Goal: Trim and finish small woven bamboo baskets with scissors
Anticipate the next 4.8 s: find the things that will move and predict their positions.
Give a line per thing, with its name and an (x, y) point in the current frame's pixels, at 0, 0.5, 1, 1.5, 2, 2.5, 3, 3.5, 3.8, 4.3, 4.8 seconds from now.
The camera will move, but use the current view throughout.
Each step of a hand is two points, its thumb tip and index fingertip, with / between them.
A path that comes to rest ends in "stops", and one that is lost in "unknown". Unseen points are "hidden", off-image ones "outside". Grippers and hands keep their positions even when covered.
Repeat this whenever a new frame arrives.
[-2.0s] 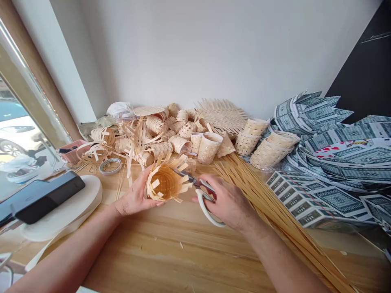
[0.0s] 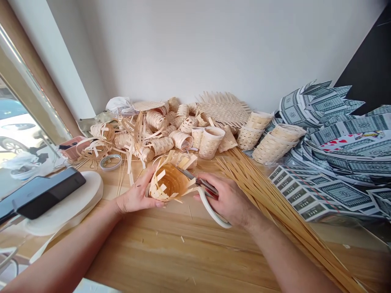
small woven bamboo basket: (168, 181) (168, 180) (167, 179) (170, 180) (169, 181) (170, 185) (170, 184) (167, 184) (166, 185) (167, 189) (158, 187)
left hand: (162, 205)/(162, 164) (160, 202)/(162, 165) (159, 200)/(164, 168) (162, 203)/(166, 168) (162, 203)/(166, 167) (161, 207)/(166, 168) (163, 208)/(170, 169) (155, 204)/(167, 173) (151, 203)/(163, 169) (150, 208)/(167, 175) (139, 198)/(151, 187)
right hand: (194, 194)/(195, 185) (194, 193)/(198, 191) (196, 193)/(203, 193) (198, 193)/(198, 184) (197, 194)/(198, 185) (201, 191)/(198, 183) (198, 193)/(200, 188) (198, 193)/(199, 190) (197, 197)/(199, 189) (194, 199)/(197, 190) (194, 198)/(196, 192)

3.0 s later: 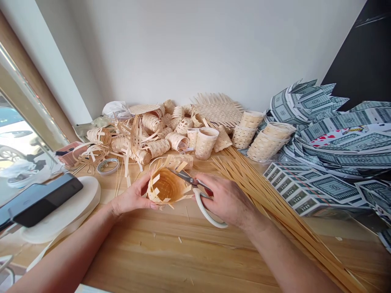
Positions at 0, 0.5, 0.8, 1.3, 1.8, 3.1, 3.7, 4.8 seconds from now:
small woven bamboo basket: (166, 186) (162, 185) (162, 186) (163, 191) (154, 189) (153, 196) (149, 195) (148, 197)
white-handled scissors: (198, 188) (198, 189) (198, 190) (197, 192) (196, 193) (193, 196) (194, 197) (190, 198)
left hand: (159, 209)/(165, 171) (150, 206)/(163, 175) (147, 205)/(159, 171) (146, 211)/(163, 177) (135, 201)/(147, 189) (133, 202)/(152, 192) (132, 193)/(146, 190) (133, 190)/(149, 193)
right hand: (193, 193)/(195, 188) (193, 194)/(194, 191) (192, 197)/(194, 189) (190, 199)/(192, 190) (189, 199)/(191, 193) (187, 203)/(188, 198) (187, 204)/(187, 198) (184, 205)/(184, 197)

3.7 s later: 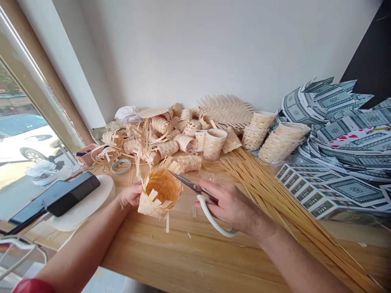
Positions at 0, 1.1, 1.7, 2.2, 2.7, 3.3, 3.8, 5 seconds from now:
small woven bamboo basket: (160, 192) (159, 195) (162, 200) (161, 203) (155, 197) (160, 206) hidden (174, 204)
white-handled scissors: (203, 195) (199, 196) (202, 194) (199, 197) (198, 197) (197, 197) (195, 200) (204, 182)
left hand: (145, 190)/(157, 188) (146, 187)/(160, 191) (148, 191)/(162, 192) (152, 190)/(169, 197) (154, 190)/(168, 203) (156, 187)/(169, 201) unknown
right hand: (196, 202)/(196, 195) (193, 202)/(193, 195) (194, 204)/(195, 191) (190, 206)/(192, 195) (193, 204)/(191, 195) (188, 206)/(190, 194) (186, 207)/(189, 200) (190, 193)/(194, 183)

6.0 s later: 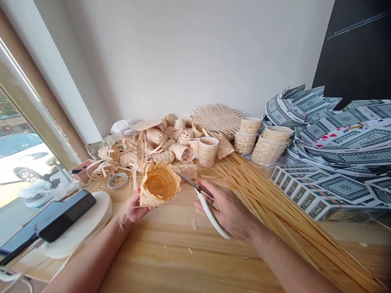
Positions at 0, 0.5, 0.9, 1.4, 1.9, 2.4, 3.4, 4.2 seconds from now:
small woven bamboo basket: (159, 184) (162, 192) (166, 196) (166, 195) (163, 194) (163, 193) hidden (163, 204)
white-handled scissors: (202, 194) (201, 198) (201, 196) (201, 197) (201, 200) (203, 198) (202, 202) (201, 203)
left hand: (141, 189)/(151, 187) (145, 197)/(150, 189) (151, 200)/(154, 192) (149, 201)/(154, 191) (144, 195)/(152, 194) (149, 196)/(154, 184) unknown
right hand: (195, 202)/(194, 192) (194, 205)/(193, 194) (195, 202)/(195, 193) (195, 203)/(197, 195) (193, 205)/(198, 202) (196, 205)/(196, 194) (193, 207)/(197, 203) (193, 210)/(198, 203)

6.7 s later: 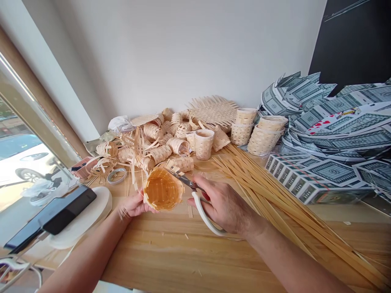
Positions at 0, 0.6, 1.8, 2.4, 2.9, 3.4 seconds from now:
left hand: (146, 195)/(156, 192) (147, 197)/(157, 198) (147, 189)/(159, 203) (149, 194)/(160, 199) (147, 198)/(157, 199) (142, 189)/(152, 203)

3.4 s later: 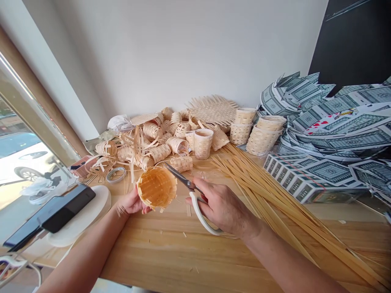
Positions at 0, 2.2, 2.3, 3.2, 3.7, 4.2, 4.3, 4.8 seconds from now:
small woven bamboo basket: (157, 187) (135, 155) (134, 156) (127, 154) (127, 154) (127, 154) (126, 154) (121, 153)
loose woven bamboo offcut: (181, 164) hidden (201, 144) (201, 151) stops
left hand: (141, 188)/(151, 202) (122, 163)/(137, 158) (122, 163)/(137, 159) (116, 162)/(131, 158) (116, 162)/(128, 157) (115, 161)/(129, 156) (116, 161)/(128, 156) (110, 162)/(123, 156)

